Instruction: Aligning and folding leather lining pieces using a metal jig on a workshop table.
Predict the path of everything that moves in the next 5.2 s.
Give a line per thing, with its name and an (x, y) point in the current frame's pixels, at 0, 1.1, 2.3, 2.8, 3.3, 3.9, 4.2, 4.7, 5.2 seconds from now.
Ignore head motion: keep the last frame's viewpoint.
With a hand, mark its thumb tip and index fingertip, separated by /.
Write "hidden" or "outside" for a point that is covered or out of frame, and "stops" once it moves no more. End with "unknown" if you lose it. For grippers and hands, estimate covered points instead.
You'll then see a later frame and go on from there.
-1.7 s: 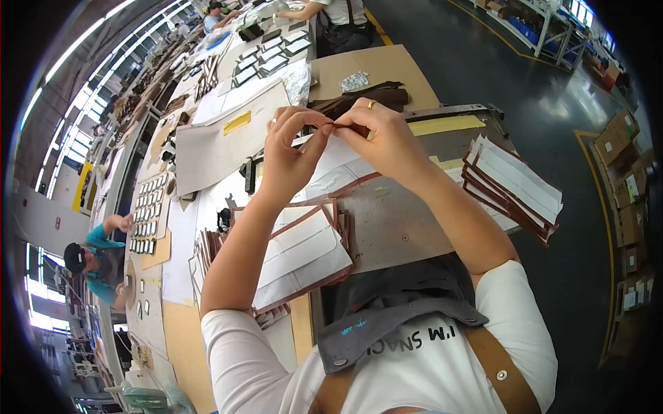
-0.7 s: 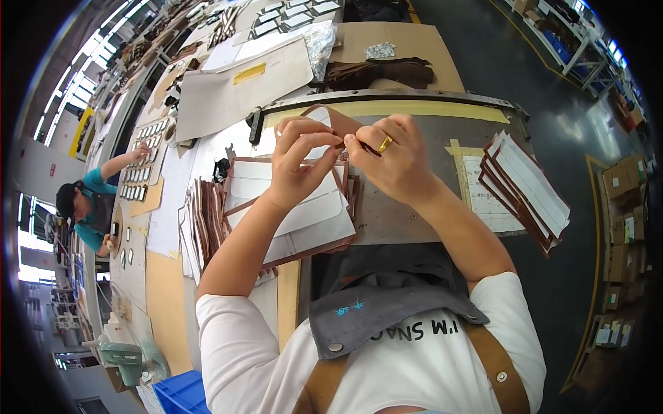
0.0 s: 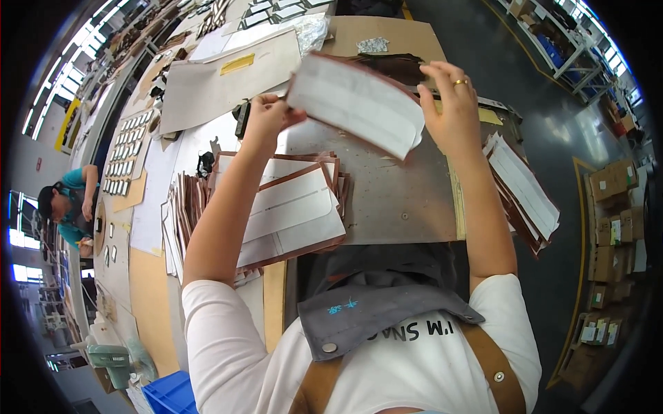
white lining piece with brown leather edges: (355, 106) (355, 122) (366, 126) (369, 125) (370, 125) (527, 187) (521, 182) stops
white lining piece with brown leather edges: (282, 217) (282, 217) (282, 217) (282, 217) (282, 217) (282, 217) (282, 217) (281, 221) (329, 139)
left hand: (286, 99)/(277, 98) (338, 135)/(334, 111) (335, 124)/(325, 101) (336, 124)/(323, 104) (339, 117)/(328, 102) (266, 114)/(265, 103) (284, 124)/(284, 114) (287, 139)/(289, 135) (289, 108)/(290, 98)
right hand: (422, 88)/(425, 70) (399, 124)/(389, 109) (342, 112)/(334, 103) (428, 113)/(427, 110) (402, 114)/(406, 107) (570, 212)/(571, 208) (393, 169)/(389, 156) (323, 174)/(330, 167) (383, 102)/(383, 96)

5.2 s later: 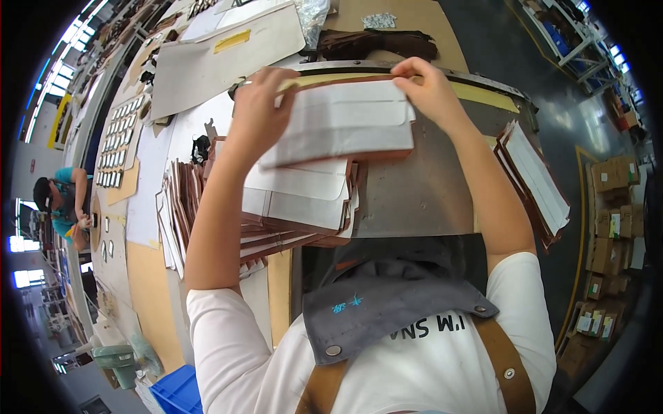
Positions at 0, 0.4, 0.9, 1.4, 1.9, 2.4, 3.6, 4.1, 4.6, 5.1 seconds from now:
white lining piece with brown leather edges: (340, 122) (366, 106) (367, 102) (371, 107) (367, 103) (372, 110) (370, 103) stops
left hand: (292, 87)/(293, 76) (335, 111)/(328, 88) (339, 110)/(333, 87) (336, 115)/(332, 94) (336, 111)/(336, 90) (343, 109)/(325, 84) (345, 119)/(339, 92) (346, 115)/(341, 92) (346, 115)/(342, 88) (341, 102)/(326, 79)
right hand: (395, 81)/(395, 75) (425, 83)/(426, 79) (415, 106)/(415, 88) (422, 113)/(411, 95) (348, 87)/(337, 76) (371, 87)/(375, 75) (408, 110)/(405, 92) (407, 111)/(406, 94) (351, 89)/(345, 79) (432, 90)/(439, 88)

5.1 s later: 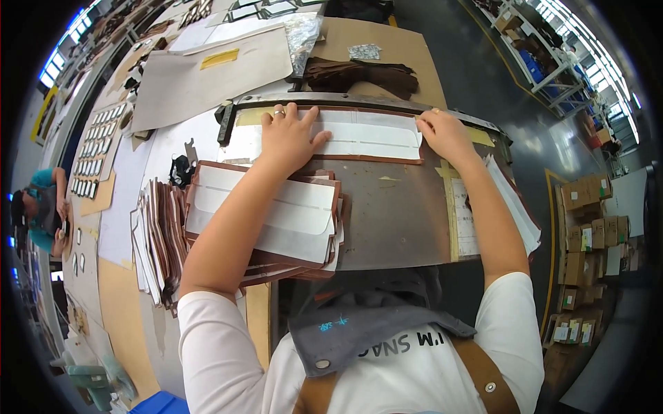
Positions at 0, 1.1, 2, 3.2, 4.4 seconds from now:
white lining piece with brown leather edges: (355, 135) (511, 205) stops
white lining piece with brown leather edges: (267, 213) (267, 213) (346, 154) (381, 152) (355, 132)
white lining piece with brown leather edges: hidden hidden (331, 182) (333, 198) (382, 199)
left hand: (326, 133)/(312, 108) (310, 89)/(307, 84) (313, 138)/(313, 120) (316, 123)/(311, 125) (321, 141)/(308, 118)
right hand: (414, 125)/(420, 122) (339, 179)/(338, 161) (403, 132)/(409, 131) (441, 113)/(447, 113) (402, 116)/(405, 107)

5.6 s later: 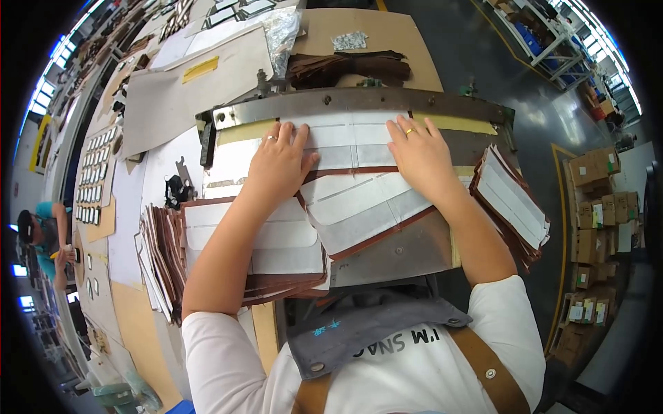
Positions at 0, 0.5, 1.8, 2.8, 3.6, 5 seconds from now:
white lining piece with brown leather edges: (352, 142) (350, 137) (364, 100) (333, 131) (333, 132) (331, 139)
left hand: (313, 155)/(303, 129) (314, 150)/(306, 124) (271, 102)/(266, 92) (328, 157)/(334, 136) (324, 158)/(332, 138) (379, 196)/(384, 171)
right hand: (390, 145)/(393, 123) (381, 124)/(376, 110) (370, 129)/(372, 143) (426, 173)/(420, 158) (409, 179)/(403, 165) (417, 193)/(403, 177)

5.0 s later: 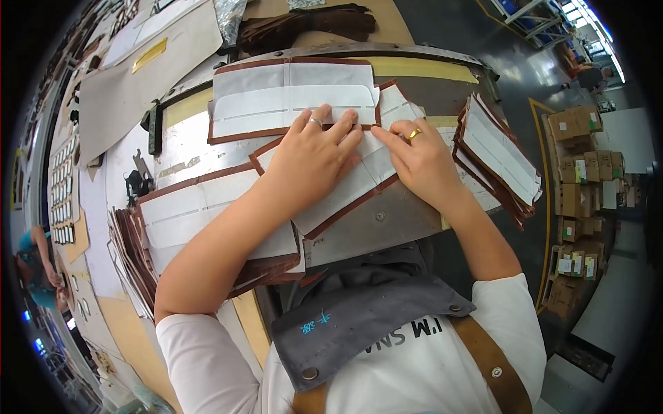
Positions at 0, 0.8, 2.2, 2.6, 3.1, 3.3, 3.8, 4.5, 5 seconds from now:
white lining piece with brown leather edges: (290, 99) (289, 102) (301, 96) (305, 95) (301, 95) (307, 95) (305, 96) (416, 81) (507, 150)
white lining piece with brown leather edges: (350, 174) (350, 174) (350, 174) (350, 174) (350, 174) (350, 174) (350, 174) (350, 174) (315, 102)
left hand: (352, 156)/(355, 128) (353, 156)/(371, 125) (274, 113)/(263, 83) (277, 111)/(265, 82) (276, 112)/(267, 88) (276, 113)/(266, 91) (275, 101)/(247, 77) (308, 182)/(317, 153) (294, 131)/(286, 99)
right hand: (394, 149)/(378, 132) (411, 131)/(400, 120) (357, 89)/(353, 69) (360, 88)/(352, 72) (332, 78)/(319, 63) (282, 79)/(270, 66) (343, 70)/(342, 65) (481, 81)/(489, 70) (520, 130)/(518, 122)

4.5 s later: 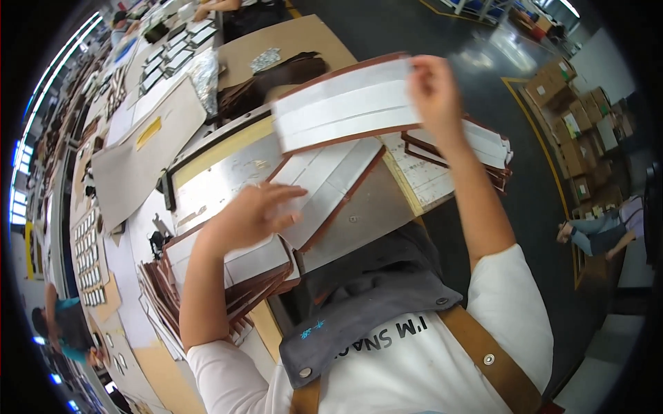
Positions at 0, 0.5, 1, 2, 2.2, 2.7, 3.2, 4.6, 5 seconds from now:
white lining piece with brown leather edges: (347, 103) (448, 128) stops
white lining piece with brown leather edges: (323, 184) (285, 146) (282, 144) (284, 146) (284, 146) (286, 144) (287, 151) (273, 144) (274, 147)
left hand: (291, 208)/(295, 185) (276, 173)/(265, 149) (263, 162)/(253, 140) (258, 164)/(251, 143) (259, 164)/(252, 144) (258, 160)/(249, 143) (251, 152)/(232, 134) (264, 164)/(250, 142) (267, 162)/(253, 144)
right hand: (411, 80)/(412, 67) (468, 107)/(465, 101) (317, 127)/(309, 111) (323, 130)/(314, 115) (323, 129)/(313, 115) (255, 137)/(243, 131) (293, 128)/(298, 117) (314, 127)/(304, 114) (315, 129)/(306, 117)

